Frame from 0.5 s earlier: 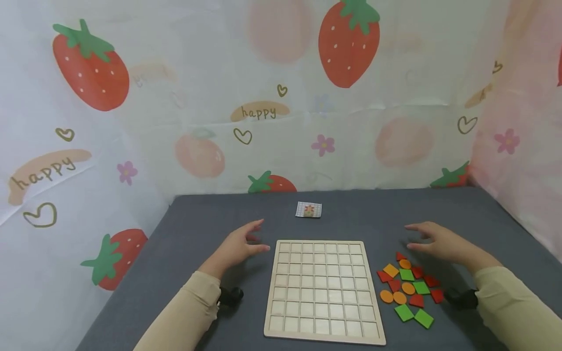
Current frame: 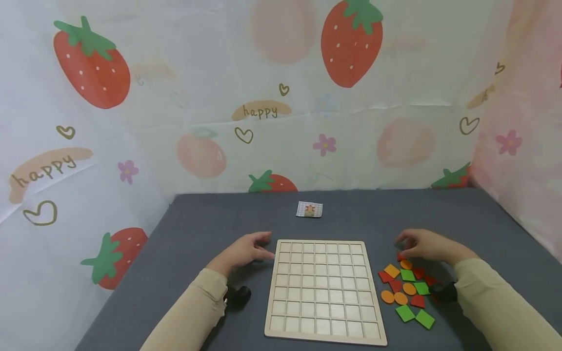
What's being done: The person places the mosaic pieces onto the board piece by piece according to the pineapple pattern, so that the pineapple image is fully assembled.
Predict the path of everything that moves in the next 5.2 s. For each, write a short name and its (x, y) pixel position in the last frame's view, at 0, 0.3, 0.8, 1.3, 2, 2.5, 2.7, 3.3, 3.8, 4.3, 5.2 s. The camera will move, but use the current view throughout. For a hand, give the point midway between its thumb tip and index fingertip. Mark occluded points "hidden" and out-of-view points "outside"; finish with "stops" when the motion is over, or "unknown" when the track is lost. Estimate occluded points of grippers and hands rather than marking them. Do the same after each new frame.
red triangle mosaic piece: (400, 257) (400, 257) (402, 258) (402, 259) (401, 259) (401, 259) (401, 258) (374, 248) (336, 246) (319, 248) (320, 250)
left hand: (271, 238) (276, 239) (279, 243) (278, 244) (277, 257) (277, 272) (279, 278) (281, 284) stops
right hand: (385, 246) (385, 249) (387, 253) (389, 252) (390, 252) (390, 251) (390, 250) (364, 240) (330, 238) (316, 240) (316, 243)

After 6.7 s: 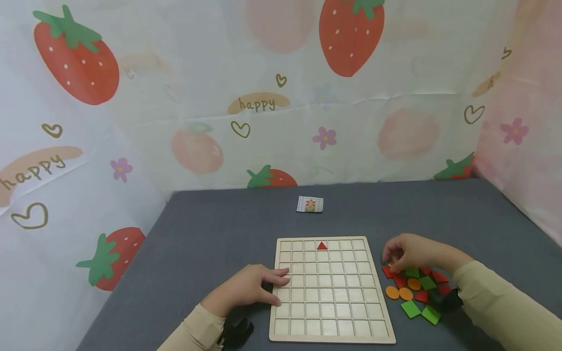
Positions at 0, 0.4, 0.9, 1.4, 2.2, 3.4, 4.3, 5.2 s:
red quarter-circle mosaic piece: (387, 272) (388, 273) (389, 268) (373, 258) (333, 254) (312, 254) stops
right hand: (376, 261) (378, 266) (381, 263) (368, 255) (327, 248) (308, 246) (309, 248) (316, 240)

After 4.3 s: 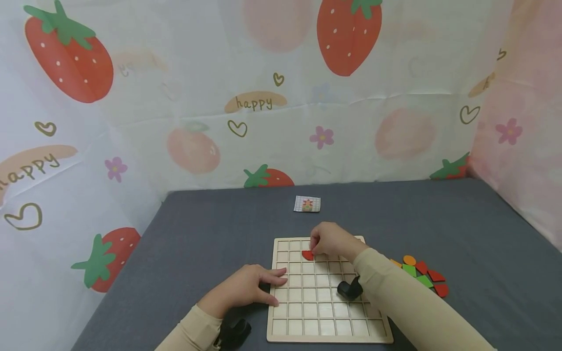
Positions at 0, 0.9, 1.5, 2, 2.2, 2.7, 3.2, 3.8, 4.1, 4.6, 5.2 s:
orange square mosaic piece: (395, 263) (395, 263) (395, 263) (395, 263) (395, 263) (393, 266) (392, 266) (360, 252) (339, 246) (321, 251) (319, 254)
right hand: (307, 247) (313, 239) (349, 231) (378, 246) (386, 249) (381, 259) (382, 260) (354, 243) (335, 239) (318, 242) (315, 245)

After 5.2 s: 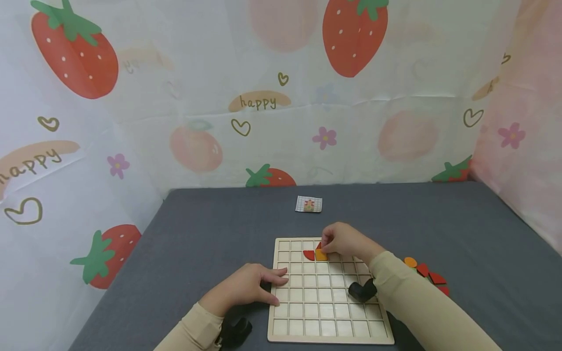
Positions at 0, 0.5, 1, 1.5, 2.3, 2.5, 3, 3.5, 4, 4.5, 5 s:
red quarter-circle mosaic piece: (422, 269) (422, 269) (422, 269) (422, 269) (422, 269) (422, 269) (424, 271) (423, 275) (420, 274) (422, 272) (402, 251)
right hand: (316, 245) (319, 248) (323, 245) (354, 237) (395, 254) (402, 258) (410, 266) (412, 270) (405, 267) (409, 267) (389, 249)

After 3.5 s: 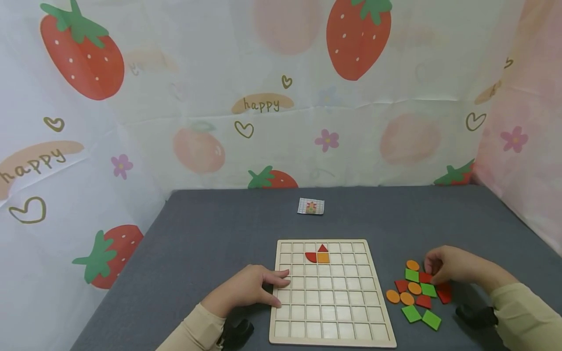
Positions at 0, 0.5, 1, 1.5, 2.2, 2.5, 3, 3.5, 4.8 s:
red quarter-circle mosaic piece: (426, 278) (423, 277) (425, 275) (404, 253) (358, 251) (345, 253) (335, 257) stops
right hand: (414, 272) (407, 270) (411, 270) (391, 251) (349, 245) (339, 245) (331, 248) (331, 250) (368, 239)

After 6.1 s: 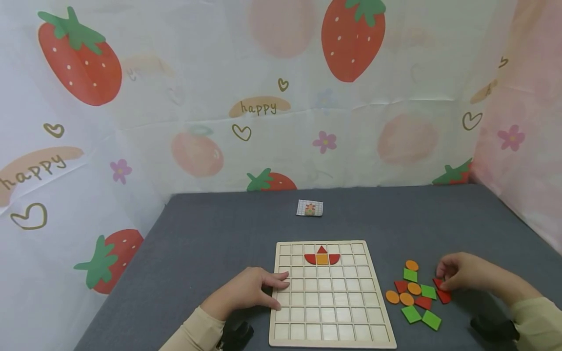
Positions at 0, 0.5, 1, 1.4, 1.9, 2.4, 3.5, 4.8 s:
red quarter-circle mosaic piece: (440, 285) (435, 283) (426, 272) (404, 258) (366, 260) (339, 260) (317, 265) (312, 273)
right hand: (424, 275) (422, 277) (413, 267) (390, 257) (357, 255) (336, 254) (313, 256) (308, 262)

